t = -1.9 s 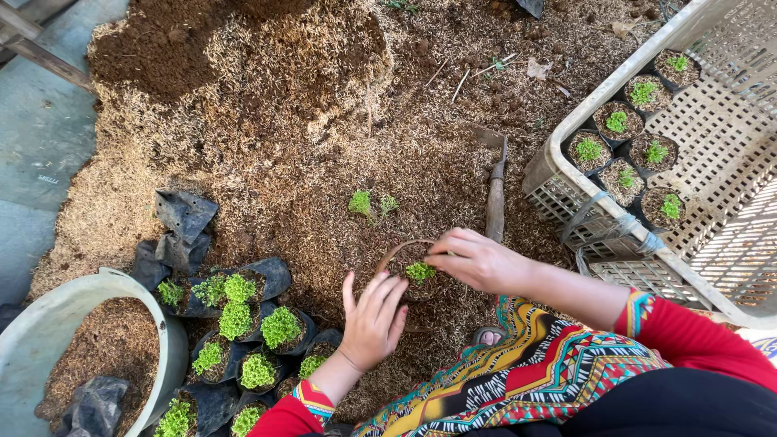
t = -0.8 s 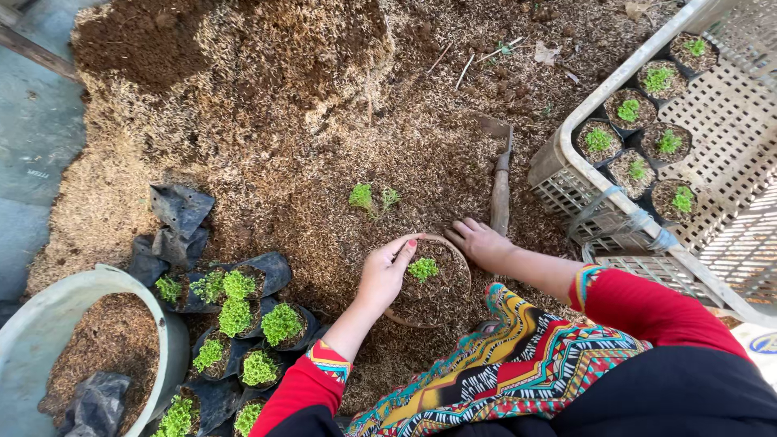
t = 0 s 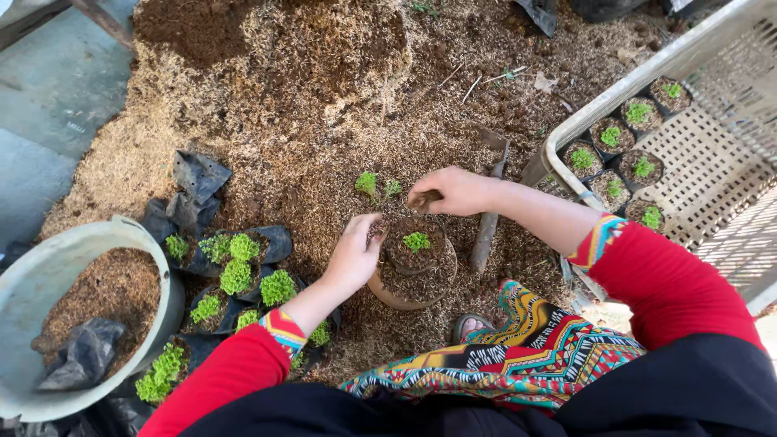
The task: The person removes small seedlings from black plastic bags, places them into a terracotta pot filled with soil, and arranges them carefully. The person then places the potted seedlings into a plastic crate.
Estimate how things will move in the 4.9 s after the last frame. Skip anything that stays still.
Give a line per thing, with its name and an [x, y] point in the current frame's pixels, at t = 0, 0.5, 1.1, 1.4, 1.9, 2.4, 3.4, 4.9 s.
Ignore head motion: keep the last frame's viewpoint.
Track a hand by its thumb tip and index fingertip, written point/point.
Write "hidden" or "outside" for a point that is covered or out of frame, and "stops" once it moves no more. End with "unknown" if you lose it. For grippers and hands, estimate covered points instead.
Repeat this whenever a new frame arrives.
black polybag with green seedling: [415, 245] [420, 241] [427, 242] [426, 244] [425, 246] [428, 248] [728, 151] [687, 196]
left hand: [377, 238]/[379, 214] [405, 250]/[395, 209] [419, 278]/[419, 247] [416, 253]/[410, 214] [420, 294]/[424, 261] [407, 234]/[404, 220] [414, 226]/[420, 232] [323, 221]/[312, 228]
right hand: [425, 213]/[409, 205] [419, 232]/[405, 226] [448, 245]/[439, 235] [436, 237]/[421, 226] [459, 274]/[435, 261] [447, 229]/[440, 214] outside/[746, 160] [489, 167]/[502, 164]

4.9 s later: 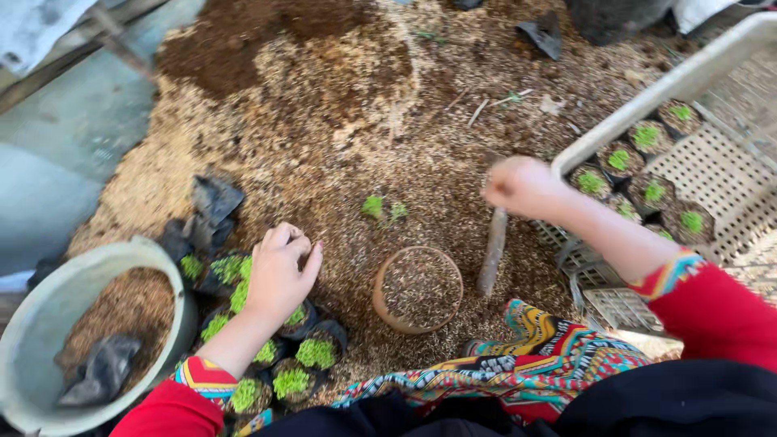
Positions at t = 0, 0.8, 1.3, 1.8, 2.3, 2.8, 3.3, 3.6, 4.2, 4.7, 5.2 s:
black plastic polybag: [216, 199] [216, 199] [216, 199] [216, 199] [250, 195] [326, 239] [326, 239] [320, 239] [310, 276] [329, 266] [312, 287]
loose green seedling clump: [375, 206] [375, 206] [375, 206] [375, 206] [375, 206] [375, 206] [375, 206] [375, 206] [375, 206] [362, 211] [395, 218]
left hand: [320, 249]/[308, 256] [236, 316]/[238, 311] [236, 278]/[228, 271] [224, 234]/[210, 218] [210, 199]/[201, 191] [296, 248]/[299, 239] [294, 251]/[295, 235] [289, 245]/[290, 228] [281, 270]/[290, 254] [297, 259]/[309, 245] [284, 287]/[293, 269]
right hand: [485, 194]/[498, 191] [355, 243]/[353, 246] [297, 273]/[259, 265] [348, 275]/[332, 276] [305, 223]/[281, 212] [339, 257]/[326, 243] [371, 281]/[349, 235] [346, 266]/[341, 272] [497, 142]/[505, 134] [365, 230]/[382, 209] [425, 221]/[431, 208]

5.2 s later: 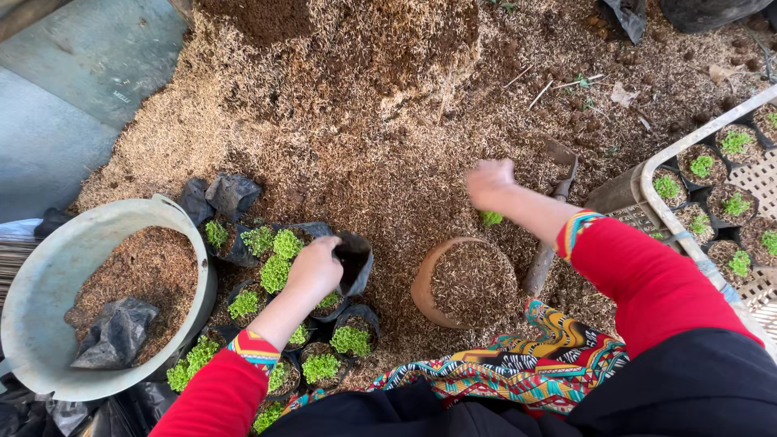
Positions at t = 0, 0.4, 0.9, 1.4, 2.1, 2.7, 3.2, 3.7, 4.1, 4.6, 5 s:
black plastic polybag: [351, 262] [363, 249] [398, 231] [391, 225] [409, 228] [406, 226] [385, 232] [390, 234] [404, 228] [406, 228] [400, 228]
left hand: [330, 262]/[337, 243] [342, 250]/[346, 225] [384, 235]/[385, 216] [389, 231]/[389, 211] [379, 242]/[390, 221] [378, 229]/[389, 205] [381, 231]/[386, 209] [377, 241]/[383, 212] [405, 262]/[397, 245] [409, 245]/[401, 240] [373, 230]/[387, 208]
right hand: [479, 208]/[487, 194] [413, 262]/[380, 239] [419, 197]/[414, 186] [405, 231]/[377, 207] [428, 257]/[428, 214] [421, 204]/[420, 195] [405, 230]/[385, 206] [412, 247]/[395, 253] [449, 179]/[424, 161] [436, 240]/[421, 202] [433, 242]/[421, 212]

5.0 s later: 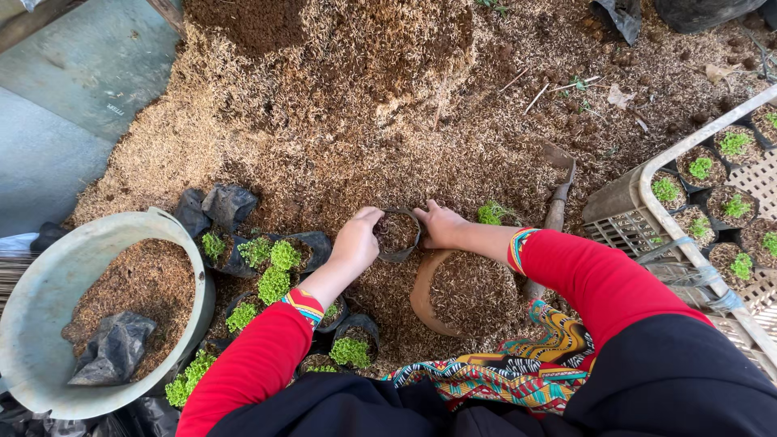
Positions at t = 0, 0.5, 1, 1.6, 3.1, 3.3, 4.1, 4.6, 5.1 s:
left hand: [369, 235]/[382, 213] [368, 239]/[375, 214] [358, 246]/[367, 220] [392, 266]/[386, 250] [385, 242]/[382, 228] [380, 241]/[390, 226] [363, 226]/[366, 218] [362, 241]/[368, 233] [377, 229]/[371, 222]
right hand: [429, 245]/[416, 215] [386, 217]/[379, 206] [399, 252]/[385, 248] [425, 182]/[403, 179] [438, 242]/[422, 221] [437, 243]/[422, 218] [431, 232]/[425, 220] [388, 246]/[369, 221] [410, 221]/[400, 217]

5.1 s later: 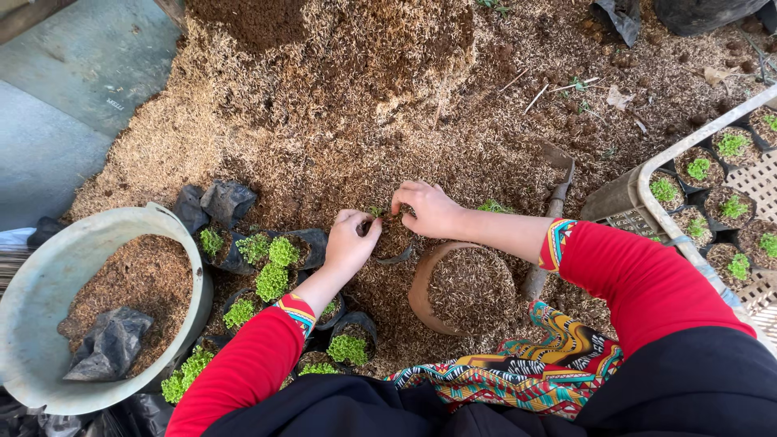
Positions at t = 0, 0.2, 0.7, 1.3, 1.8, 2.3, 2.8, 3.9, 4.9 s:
left hand: [377, 226]/[371, 219] [369, 216]/[368, 210] [369, 233]/[360, 235] [382, 247]/[379, 262] [386, 253]/[397, 269] [385, 250]/[381, 263] [380, 242]/[382, 252] [375, 248]/[379, 263] [385, 276]/[392, 242]
right hand: [409, 218]/[400, 214] [404, 231]/[390, 225] [393, 249]/[382, 239] [399, 238]/[392, 239] [422, 255]/[420, 213] [435, 231]/[429, 222] [392, 229]/[381, 217] [400, 233]/[389, 237] [429, 247]/[423, 217]

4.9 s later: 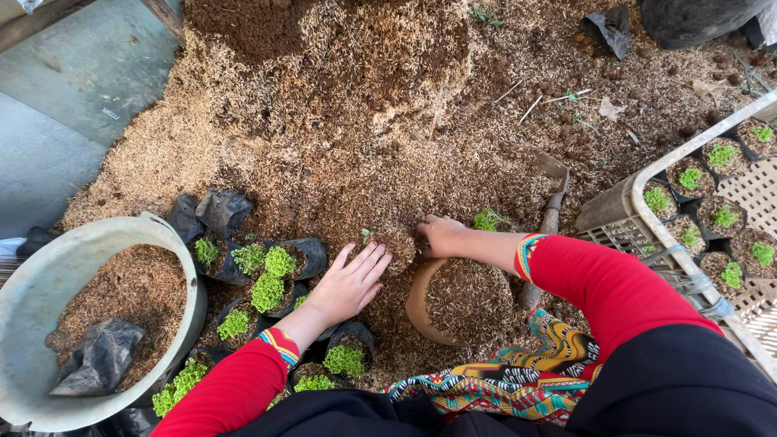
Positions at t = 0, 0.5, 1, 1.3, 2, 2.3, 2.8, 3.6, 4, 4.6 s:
black plastic polybag: [392, 250] [395, 248] [397, 255] [396, 254] [395, 251] [421, 243] [454, 274] [470, 286] stops
left hand: [381, 287]/[389, 253] [383, 288]/[392, 258] [380, 282]/[386, 253] [386, 287]/[397, 259] [380, 246]/[373, 268] [398, 241]/[392, 266] [437, 267]/[430, 296] [458, 314]/[467, 289] [452, 318]/[464, 289] [459, 322]/[466, 293]
right hand: [425, 258]/[419, 229] [416, 230]/[411, 226] [417, 251]/[402, 250] [421, 252]/[399, 251] [407, 230]/[424, 243] [443, 216]/[457, 232] [466, 280]/[457, 255] [500, 299]/[474, 284] [499, 312]/[473, 283] [492, 307]/[463, 275]

